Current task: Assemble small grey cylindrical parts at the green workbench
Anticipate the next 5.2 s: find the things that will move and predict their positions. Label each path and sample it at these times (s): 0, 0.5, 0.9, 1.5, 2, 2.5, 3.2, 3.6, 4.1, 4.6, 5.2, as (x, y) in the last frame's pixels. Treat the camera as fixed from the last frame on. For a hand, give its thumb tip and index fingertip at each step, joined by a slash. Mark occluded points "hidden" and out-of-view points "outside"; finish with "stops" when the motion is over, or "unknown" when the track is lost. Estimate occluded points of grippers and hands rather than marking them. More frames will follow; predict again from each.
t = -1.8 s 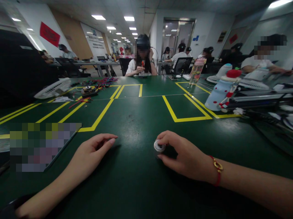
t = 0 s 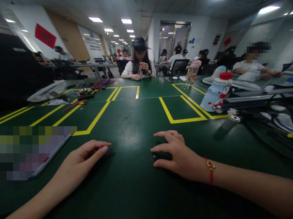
grey cylindrical motor: (231, 123) (231, 123) (231, 123) (231, 123) (231, 123) (231, 123) (215, 122) (155, 150) (157, 149) (169, 139) (221, 123)
small black metal ring: (154, 156) hidden hidden hidden hidden hidden hidden hidden (157, 146) (155, 157) (155, 156)
left hand: (108, 148)/(110, 145) (109, 148)/(112, 147) (109, 149)/(112, 149) (109, 150)/(112, 149) (109, 151)/(111, 149) (109, 152)/(111, 150) (110, 152)/(112, 151) (111, 151)/(113, 149) (156, 141)/(158, 142) (154, 157)/(154, 150) (108, 140)/(109, 142)
right hand: (158, 163)/(155, 151) (232, 117)/(231, 116) (233, 116)/(235, 117) (236, 114)/(239, 116) (236, 116)/(238, 117) (232, 117)/(238, 118) (214, 127)/(217, 117) (159, 162)/(153, 144) (158, 161)/(155, 140) (170, 142)/(171, 129) (205, 127)/(211, 113)

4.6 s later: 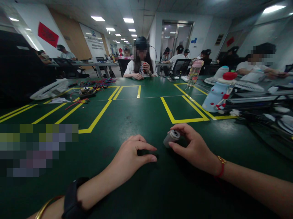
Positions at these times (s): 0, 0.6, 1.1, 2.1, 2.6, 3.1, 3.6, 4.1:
grey cylindrical motor: (172, 139) (225, 124) (225, 124) (225, 124) (225, 124) (221, 122) (156, 150) (159, 148)
small black metal ring: (157, 156) (156, 156) hidden hidden hidden hidden (157, 146) (156, 142)
left hand: (156, 156)/(156, 150) (110, 139)/(110, 141) (109, 139)/(110, 141) (109, 141)/(110, 143) (109, 141)/(109, 143) (111, 141)/(111, 143) (117, 141)/(118, 141) (154, 142)/(156, 143)
right hand: (172, 142)/(173, 129) (207, 128)/(213, 114) (186, 131)/(186, 130) (239, 118)/(241, 117) (239, 118)/(239, 117) (217, 127)/(223, 118) (158, 162)/(155, 141) (160, 159)/(156, 141)

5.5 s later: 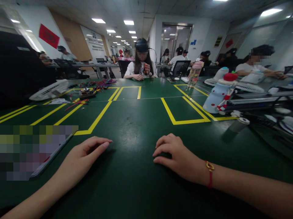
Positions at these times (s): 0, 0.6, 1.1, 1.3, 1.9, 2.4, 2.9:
grey cylindrical motor: (239, 125) (239, 125) (239, 125) (239, 125) (221, 124) (160, 150) (163, 148)
left hand: (110, 142)/(111, 142) (110, 144)/(111, 144) (110, 145)/(110, 145) (111, 144)/(112, 144) (112, 144)/(113, 145) (120, 145)/(121, 143) (157, 145)/(159, 146)
right hand: (156, 161)/(155, 156) (246, 119)/(246, 120) (243, 118)/(248, 119) (247, 119)/(246, 120) (218, 128)/(224, 119) (162, 162)/(160, 144) (163, 160)/(160, 143)

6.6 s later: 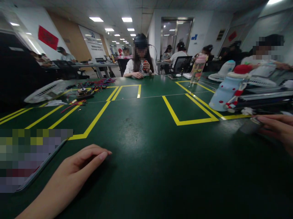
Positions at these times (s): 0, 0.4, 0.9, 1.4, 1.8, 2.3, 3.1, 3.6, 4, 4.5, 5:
grey cylindrical motor: (250, 127) (252, 126) (162, 170) (164, 168) (171, 168) (231, 127) (263, 131) (263, 131) (263, 131) (261, 130) (234, 134)
left hand: (108, 154)/(110, 155) (110, 154)/(111, 155) (112, 154)/(112, 155) (162, 159)/(166, 157) (159, 168)/(159, 166) (117, 152)/(120, 145) (107, 150)/(109, 150) (109, 152)/(110, 151) stops

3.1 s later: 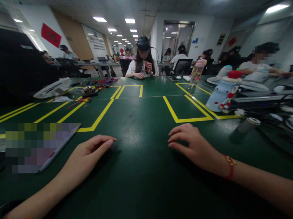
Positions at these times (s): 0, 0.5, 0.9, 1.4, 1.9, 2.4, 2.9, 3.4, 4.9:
grey cylindrical motor: (248, 125) (248, 125) (248, 125) (245, 124) (219, 124) (161, 151) (163, 149) (170, 147) (235, 122)
small black metal ring: hidden hidden hidden hidden hidden (162, 147) (160, 144) (160, 155) hidden
left hand: (115, 139)/(116, 140) (117, 140)/(116, 142) (116, 141)/(116, 142) (116, 141)/(116, 143) (117, 142)/(116, 143) (131, 144)/(134, 140) (159, 143)/(162, 145) (158, 153)/(160, 152) (117, 138)/(118, 141)

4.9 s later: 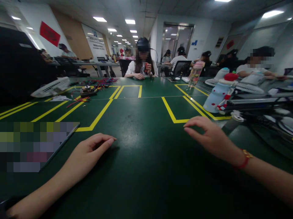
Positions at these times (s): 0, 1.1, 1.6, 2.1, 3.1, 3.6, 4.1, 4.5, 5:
grey cylindrical motor: (233, 124) (233, 124) (233, 124) (233, 124) (184, 134) (157, 150) (165, 146) (166, 146) (231, 123)
small black metal ring: hidden hidden hidden hidden hidden (157, 145) (157, 150) (157, 155) (157, 155)
left hand: (115, 138)/(116, 141) (116, 145)/(117, 146) (116, 145)/(117, 146) (116, 145)/(117, 147) (118, 144)/(119, 147) (140, 145)/(143, 140) (154, 147)/(154, 146) (156, 155)/(157, 146) (117, 140)/(117, 134)
right hand: (188, 130)/(187, 129) (237, 117)/(239, 117) (237, 116)/(240, 117) (238, 116)/(239, 117) (189, 133)/(187, 124) (157, 162)/(157, 138) (163, 157)/(161, 145) (165, 152)/(166, 142) (224, 123)/(233, 119)

